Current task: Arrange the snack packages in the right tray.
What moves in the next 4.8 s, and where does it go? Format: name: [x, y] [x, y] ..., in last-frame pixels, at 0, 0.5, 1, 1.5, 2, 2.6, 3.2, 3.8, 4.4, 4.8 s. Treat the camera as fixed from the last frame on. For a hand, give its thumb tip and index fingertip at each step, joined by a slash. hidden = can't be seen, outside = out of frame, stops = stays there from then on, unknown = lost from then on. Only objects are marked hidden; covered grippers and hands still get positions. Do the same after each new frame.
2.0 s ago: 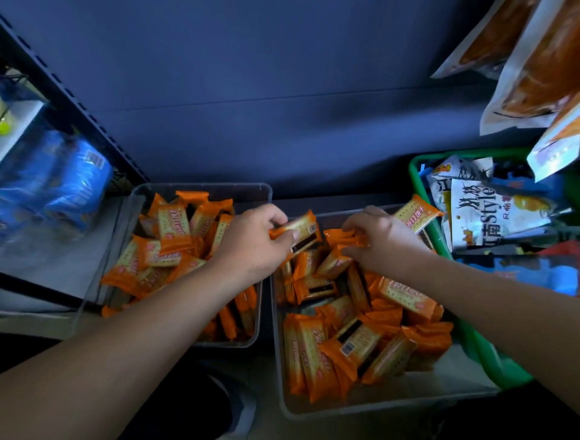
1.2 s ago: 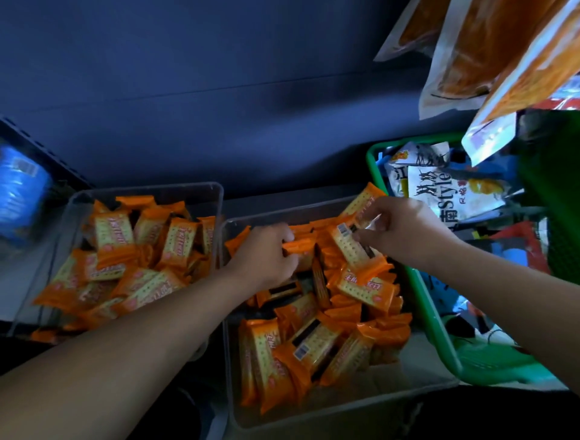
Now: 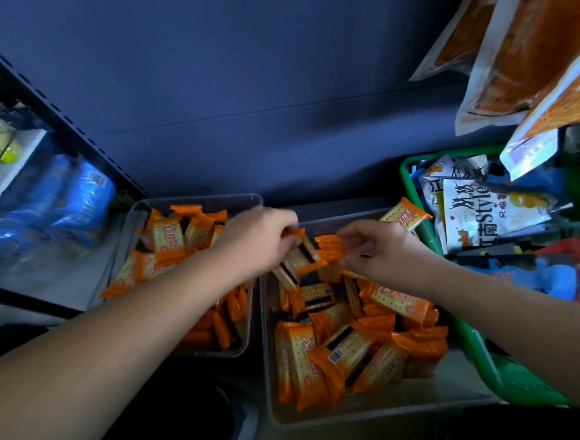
orange cracker packet: hidden hidden [397, 219] [367, 246] [381, 251] [378, 252] [363, 246] [374, 243] [367, 264] hidden
orange cracker packet: [313, 298] [313, 298] [313, 298] [313, 298] [310, 300] [312, 275] [332, 237] [333, 258] [351, 243] [359, 268]
orange cracker packet: hidden [379, 228] [368, 236] [368, 236] [368, 236] [368, 236] hidden hidden hidden hidden
left hand: [300, 236]/[293, 237] [299, 258]/[294, 236] [299, 247]/[290, 242] [315, 244]/[317, 237] [333, 267]/[314, 282] [311, 282]/[309, 269] [333, 263]/[324, 218] [326, 261]/[333, 213] [339, 248]/[331, 221] [348, 262]/[354, 229]
right hand: [339, 260]/[335, 236] [378, 234]/[380, 230] [378, 225]/[381, 208] [380, 241]/[377, 238] [398, 247]/[398, 241] [387, 239]/[385, 240] [375, 228]/[366, 235] [381, 222]/[374, 231] [382, 222]/[361, 231] [357, 273]/[350, 245]

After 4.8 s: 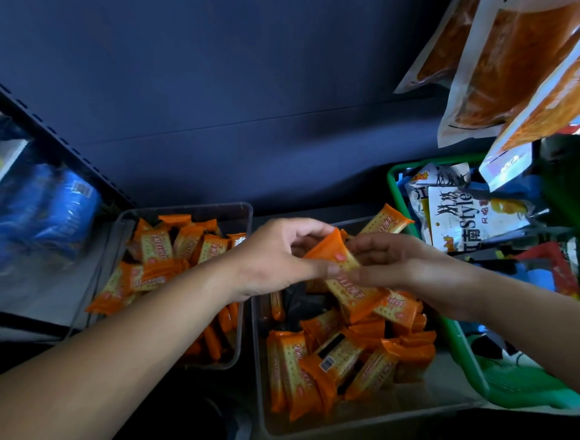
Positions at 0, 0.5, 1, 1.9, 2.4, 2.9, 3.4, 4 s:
orange cracker packet: [349, 277] [375, 272] [367, 266] [340, 255] [330, 248] [342, 253] hidden hidden
orange cracker packet: [276, 306] [276, 306] [274, 318] [261, 238] [281, 229] [304, 242] [302, 249] [257, 263]
left hand: [337, 271]/[343, 239] [294, 293]/[283, 292] [280, 304]/[269, 298] [272, 251]/[266, 229] [311, 260]/[296, 226] [311, 253]/[303, 241] [314, 252]/[297, 191] [238, 277]/[248, 247]
right hand: [347, 283]/[339, 254] [364, 269]/[370, 247] [357, 259]/[353, 234] [338, 242]/[338, 213] [330, 228]/[331, 209] [342, 216]/[335, 209] [313, 228]/[319, 195] [268, 279]/[266, 239]

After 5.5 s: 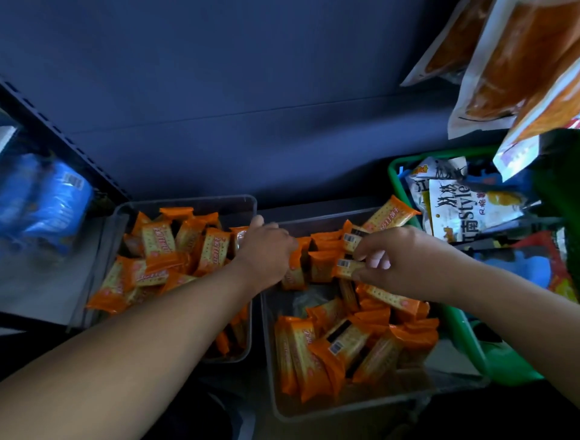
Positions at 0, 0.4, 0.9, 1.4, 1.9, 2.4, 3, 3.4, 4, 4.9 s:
orange cracker packet: [355, 239] [369, 241] [370, 242] [362, 242] [314, 230] [311, 236] [313, 220] [335, 241] [294, 274] [285, 280]
orange cracker packet: [351, 269] [351, 269] [351, 269] [351, 269] [351, 269] [364, 230] [362, 233] [360, 231] hidden hidden
left hand: [291, 254]/[292, 248] [321, 256]/[320, 240] [328, 253]/[325, 251] [369, 251]/[341, 219] [313, 225]/[303, 224] [306, 244]/[299, 216] [310, 238]/[307, 210] [324, 259]/[315, 235] [261, 262]/[263, 253] [314, 323]/[292, 324]
right hand: [352, 269]/[354, 260] [392, 262]/[395, 254] [393, 271]/[396, 260] [372, 267]/[386, 243] [357, 286]/[357, 260] [374, 226]/[357, 226] [364, 234]/[347, 211] [370, 222]/[363, 222] [290, 285]/[286, 258] [327, 311]/[331, 299]

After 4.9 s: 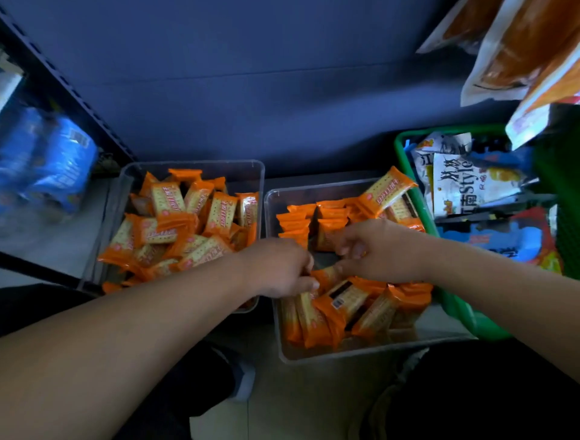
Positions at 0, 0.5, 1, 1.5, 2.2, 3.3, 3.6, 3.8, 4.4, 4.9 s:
orange cracker packet: [311, 318] [308, 298] [341, 227] [371, 202] [372, 205] [408, 209] [427, 207] [420, 207] hidden hidden
orange cracker packet: [343, 301] [343, 301] [343, 301] [343, 301] [343, 301] [343, 301] [335, 277] [344, 260] [282, 232] [292, 251]
orange cracker packet: hidden hidden [324, 243] [323, 215] [341, 193] [376, 226] [394, 225] [390, 227] [332, 240] hidden
left hand: [318, 281]/[298, 281] [325, 293]/[318, 267] [323, 201]/[330, 205] [308, 209]/[317, 186] [350, 220]/[336, 196] [361, 240]/[361, 214] [318, 281]/[331, 258] [337, 260]/[324, 256] [278, 229]/[280, 222] [290, 252]/[294, 237]
right hand: [333, 268]/[336, 257] [354, 262]/[353, 256] [352, 243]/[339, 235] [374, 220]/[367, 207] [378, 204]/[359, 203] [388, 220]/[395, 220] [411, 215]/[415, 209] [403, 219]/[408, 191] [332, 245]/[325, 215] [324, 265]/[316, 255]

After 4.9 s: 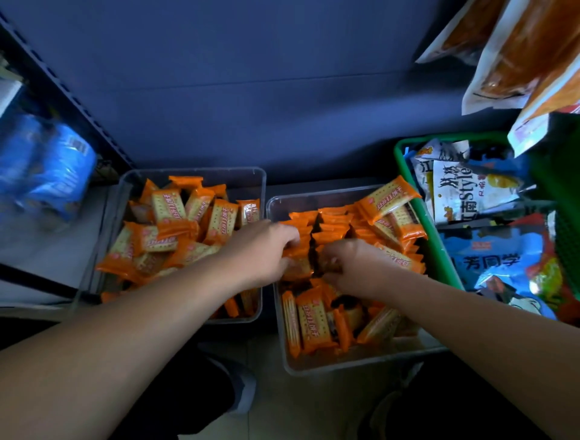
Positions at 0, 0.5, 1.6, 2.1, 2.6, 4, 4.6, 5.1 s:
orange cracker packet: [295, 259] hidden [303, 268] [303, 268] [303, 268] [303, 268] hidden hidden
orange cracker packet: [332, 282] [334, 277] [427, 241] [413, 236] [357, 232] [338, 264] [349, 274] [349, 274]
orange cracker packet: hidden hidden [377, 256] [348, 237] [330, 221] [333, 250] [341, 255] [341, 255]
orange cracker packet: hidden hidden hidden hidden hidden [344, 320] [343, 322] [372, 273]
left hand: [293, 259]/[297, 244] [300, 262]/[298, 263] [377, 259]/[352, 245] [346, 250]/[332, 205] [345, 244]/[340, 225] [290, 262]/[296, 240] [302, 310]/[319, 292] [300, 335]/[331, 289]
right hand: [327, 272]/[319, 262] [342, 282]/[335, 269] [424, 232]/[430, 219] [415, 221]/[421, 209] [363, 211]/[359, 210] [336, 271]/[326, 233] [346, 326]/[327, 305] [367, 247]/[368, 241]

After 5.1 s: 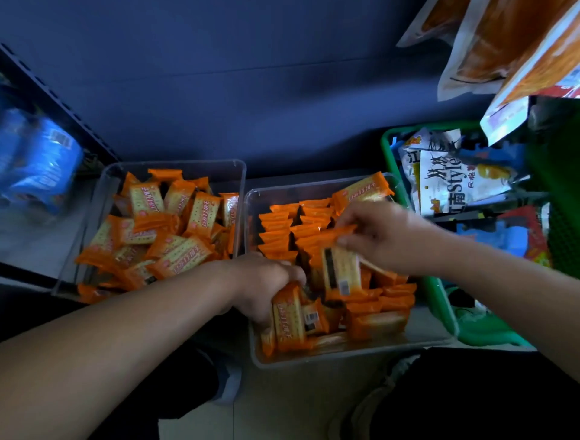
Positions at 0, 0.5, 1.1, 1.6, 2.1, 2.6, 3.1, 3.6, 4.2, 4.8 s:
orange cracker packet: [288, 318] [290, 325] [335, 257] [368, 267] [369, 266] [369, 249] [362, 235] [347, 217] [356, 225] hidden
orange cracker packet: [340, 268] [374, 260] hidden hidden hidden hidden hidden [381, 270] stops
orange cracker packet: [314, 318] [314, 318] [314, 318] [315, 317] [312, 324] [298, 268] [291, 197] [334, 227] [307, 191] [309, 247]
orange cracker packet: hidden hidden hidden hidden hidden [321, 269] [313, 200] hidden hidden [301, 198]
left hand: [271, 329]/[307, 283] [275, 335]/[294, 310] [307, 231]/[296, 248] [312, 329]/[313, 290] [306, 339]/[311, 303] [301, 274]/[295, 239] [288, 213]/[280, 192] [327, 244]/[315, 184] [309, 218]/[291, 193] [323, 259]/[313, 222]
right hand: [335, 241]/[337, 234] [359, 230]/[360, 211] [333, 258]/[339, 239] [372, 271]/[375, 237] [375, 276]/[375, 238] [370, 244]/[383, 219] [360, 232]/[371, 213] [331, 230]/[332, 213] [358, 208]/[347, 208] [311, 239]/[313, 221]

